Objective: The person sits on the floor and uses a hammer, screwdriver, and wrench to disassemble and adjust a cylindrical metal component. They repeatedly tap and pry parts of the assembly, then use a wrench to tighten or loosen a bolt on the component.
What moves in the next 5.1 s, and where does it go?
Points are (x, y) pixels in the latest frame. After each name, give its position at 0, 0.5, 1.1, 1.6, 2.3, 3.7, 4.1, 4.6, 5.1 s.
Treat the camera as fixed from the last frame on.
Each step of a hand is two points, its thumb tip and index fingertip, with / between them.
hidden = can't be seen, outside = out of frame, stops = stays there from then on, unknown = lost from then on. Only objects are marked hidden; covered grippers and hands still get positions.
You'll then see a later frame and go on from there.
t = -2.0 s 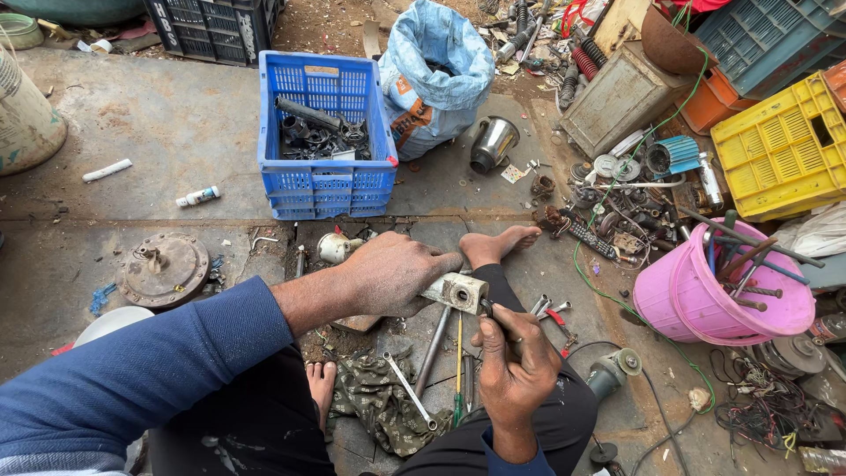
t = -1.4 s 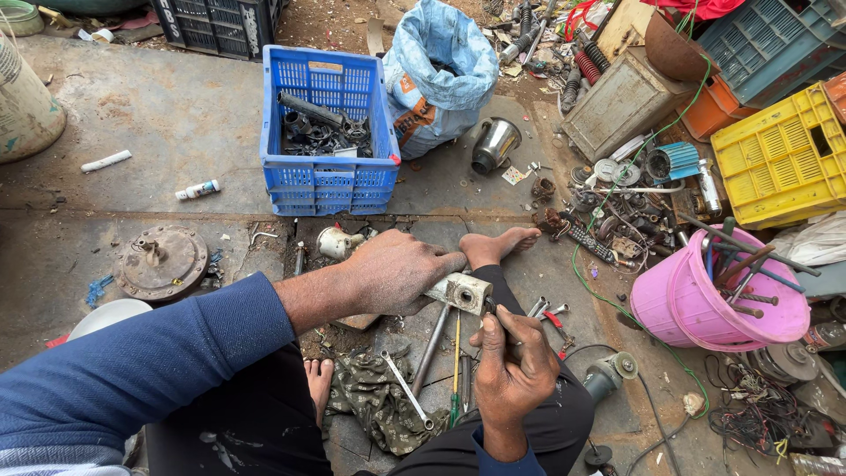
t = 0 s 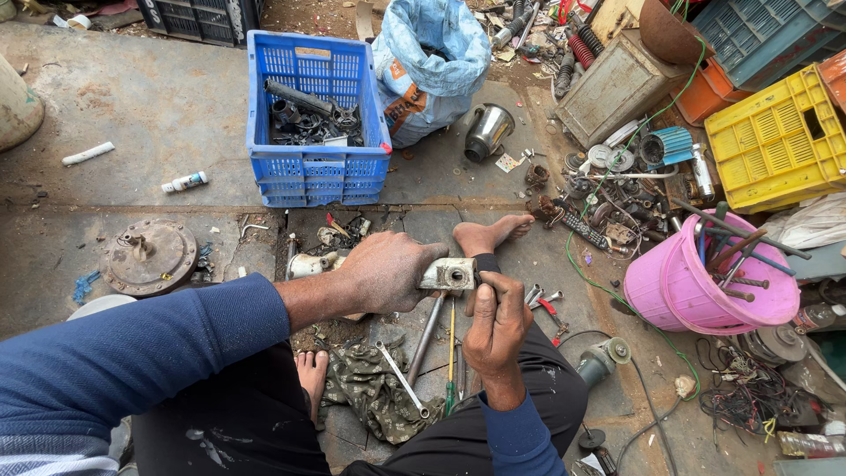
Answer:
white metal cylinder tube: (423, 272) (422, 276) (432, 294) (430, 344) (414, 343) (407, 353) (404, 354) (408, 361) (403, 319)
dark metal hex key: (480, 276) (471, 278) (476, 286) hidden hidden hidden hidden hidden (444, 303)
left hand: (436, 300)/(430, 269) (417, 292)/(439, 265) (445, 322)/(451, 298) (440, 357)/(437, 351) (435, 340)/(424, 336) (426, 355)/(422, 345) (419, 359)/(411, 342) (414, 373)/(406, 353) (408, 328)/(400, 315)
right hand: (487, 285)/(481, 277) (475, 287)/(473, 280) (477, 293)/(479, 289) (456, 337)/(464, 328) (432, 341)/(433, 332) (430, 347)/(423, 331) (431, 354)/(423, 336) (443, 343)/(447, 336) (440, 308)/(447, 304)

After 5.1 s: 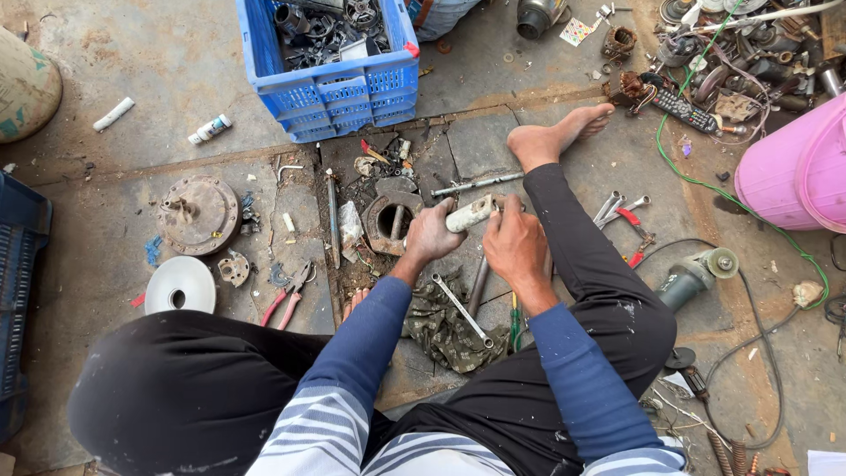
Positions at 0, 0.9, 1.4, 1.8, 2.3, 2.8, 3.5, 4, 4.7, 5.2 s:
white metal cylinder tube: (457, 221) (448, 192) (458, 196) (474, 218) (488, 234) (489, 237) (488, 240) (546, 198) (558, 200) (549, 199)
long yellow screwdriver with green handle: (513, 291) (513, 291) (513, 291) (513, 291) (513, 291) (513, 291) (513, 291) (513, 291) (489, 246) (432, 215)
dark metal hex key: (498, 205) hidden hidden hidden hidden hidden hidden hidden hidden (612, 218)
left hand: (463, 231)/(454, 217) (463, 201)/(442, 179) (478, 204)/(462, 187) (491, 227)/(477, 209) (504, 236)/(498, 227) (504, 242)/(493, 231) (427, 232)/(424, 235) (495, 301)/(473, 295) (434, 282)/(429, 284) (361, 241)/(354, 236)
right hand: (493, 212)/(503, 206) (476, 166)/(488, 158) (486, 187)/(500, 174) (504, 216)/(522, 202) (505, 226)/(520, 215) (505, 232)/(527, 203) (515, 231)/(527, 215) (565, 207)/(586, 194) (583, 207)/(597, 197) (598, 210)/(600, 201)

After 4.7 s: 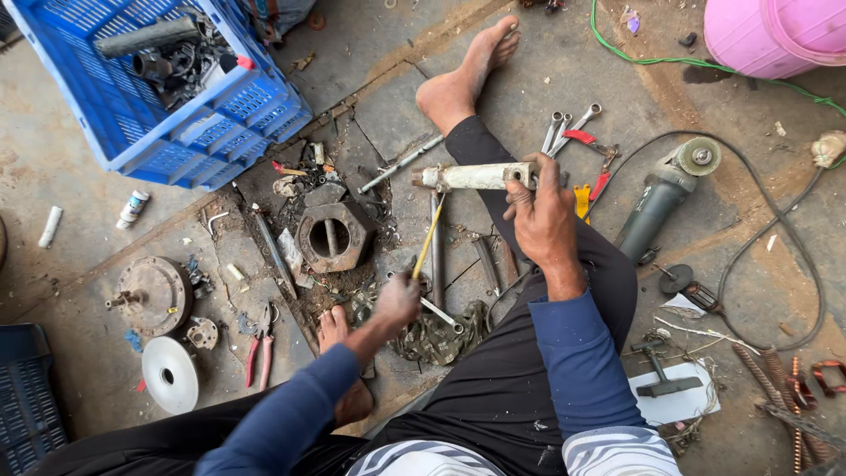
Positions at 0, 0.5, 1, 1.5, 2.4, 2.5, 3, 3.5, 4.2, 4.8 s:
white metal cylinder tube: (478, 177) (468, 179) (446, 199) (435, 212) (402, 233) (393, 234) (383, 239) stops
long yellow screwdriver with green handle: (424, 251) (324, 263) (294, 269) (315, 265) (298, 288) (287, 290) (273, 288) (246, 314) (231, 312) (242, 311)
dark metal hex key: hidden (546, 176) (534, 179) (516, 181) hidden hidden hidden hidden hidden hidden
left hand: (414, 282)/(415, 283) (315, 277)/(312, 271) (293, 270)/(292, 265) (315, 266)/(312, 269) (288, 294)/(280, 299) (278, 296)/(270, 303) (264, 296)/(256, 297) (251, 321)/(242, 327) (250, 313)/(246, 296) (244, 303)/(253, 292)
right hand: (506, 177)/(522, 156) (524, 174)/(528, 159) (518, 175)/(508, 164) (501, 185)/(493, 169) (454, 203)/(444, 204) (442, 205)/(433, 206) (430, 211)/(423, 220) (439, 214)/(431, 224) (431, 214)/(425, 212) (431, 216)/(426, 209)

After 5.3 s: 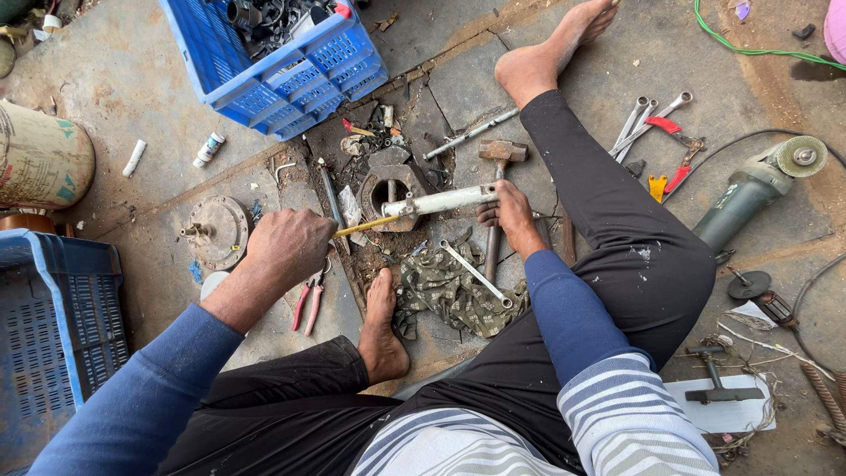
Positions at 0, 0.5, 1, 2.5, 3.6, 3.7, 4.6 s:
white metal cylinder tube: (440, 202) (436, 198) (434, 195) (426, 194) stops
long yellow screwdriver with green handle: (346, 231) (370, 215) (441, 156) (466, 136) (467, 135) (466, 133) (461, 128)
left hand: (319, 243)/(318, 238) (342, 220)/(332, 216) (417, 210)/(395, 191) (466, 204)/(446, 188) (466, 205)/(448, 189) (466, 205)/(449, 186) (464, 207)/(438, 194)
right hand: (503, 183)/(492, 183) (500, 192)/(484, 186) (495, 185)/(479, 184) (480, 195)/(482, 194) (475, 207)/(478, 195) (474, 205)/(477, 193) (484, 200)/(484, 188)

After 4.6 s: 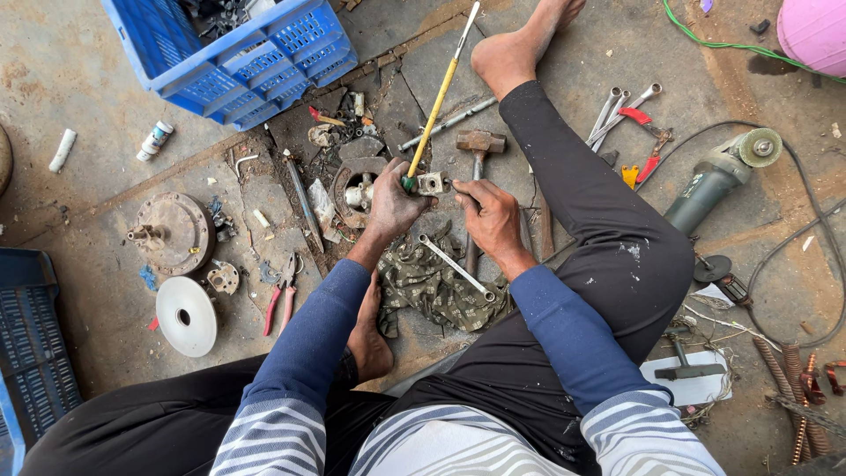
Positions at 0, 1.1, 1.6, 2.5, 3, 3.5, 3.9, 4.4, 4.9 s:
white metal cylinder tube: (394, 190) (396, 192) (404, 190) (415, 197) (421, 196) (417, 192) stops
long yellow screwdriver with green handle: (431, 120) (436, 124) (423, 102) (471, 127) (475, 129) (354, 146) (298, 237) (277, 244) (267, 227)
dark metal hex key: (449, 182) (450, 186) (454, 171) hidden hidden hidden (483, 165) stops
left hand: (437, 203)/(410, 191) (437, 203)/(419, 181) (448, 196)/(423, 174) (459, 208)/(444, 179) (457, 208)/(442, 173) (370, 189)/(351, 189) (294, 267)/(282, 264) (259, 267)/(248, 260) (246, 243)/(243, 238)
right hand: (458, 197)/(458, 185) (447, 204)/(452, 184) (452, 191)/(454, 169) (440, 219)/(479, 164) (469, 200)/(465, 179) (472, 188)/(483, 197) (472, 185)/(487, 196) stops

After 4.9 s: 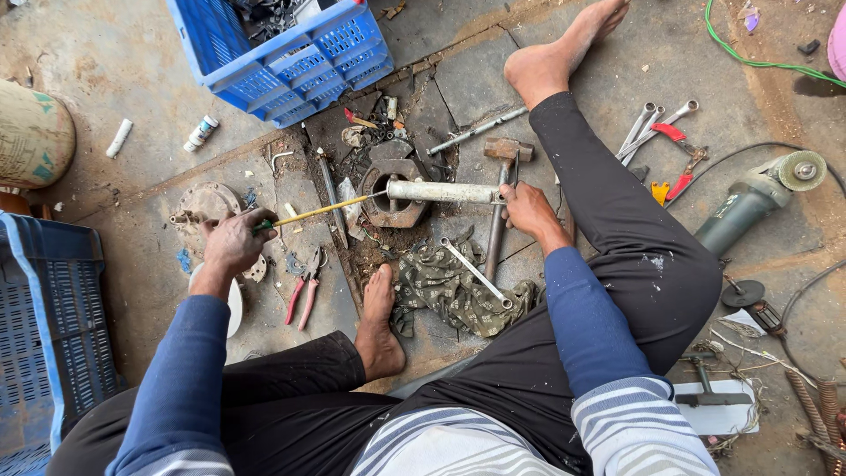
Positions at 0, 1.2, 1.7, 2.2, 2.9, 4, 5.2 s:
white metal cylinder tube: (447, 192) (451, 194) (450, 197) (437, 213) (421, 212) (424, 216) (423, 209)
long yellow screwdriver with green handle: (299, 217) (345, 227) (350, 232) (357, 265) (369, 271) (380, 262) (380, 261)
dark metal hex key: (516, 172) (514, 157) (511, 159) (483, 158) (455, 152) (457, 157) (447, 146)
left hand: (278, 231)/(275, 226) (319, 234)/(322, 234) (327, 241)/(316, 248) (338, 280)/(333, 281) (339, 298)/(346, 288) (381, 262)/(379, 259) (383, 259)/(380, 253)
right hand: (503, 186)/(510, 205) (505, 173)/(513, 188) (503, 173)/(513, 188) (484, 174)/(489, 183) (456, 168)/(467, 167) (460, 169)/(469, 166) (450, 158)/(456, 162)

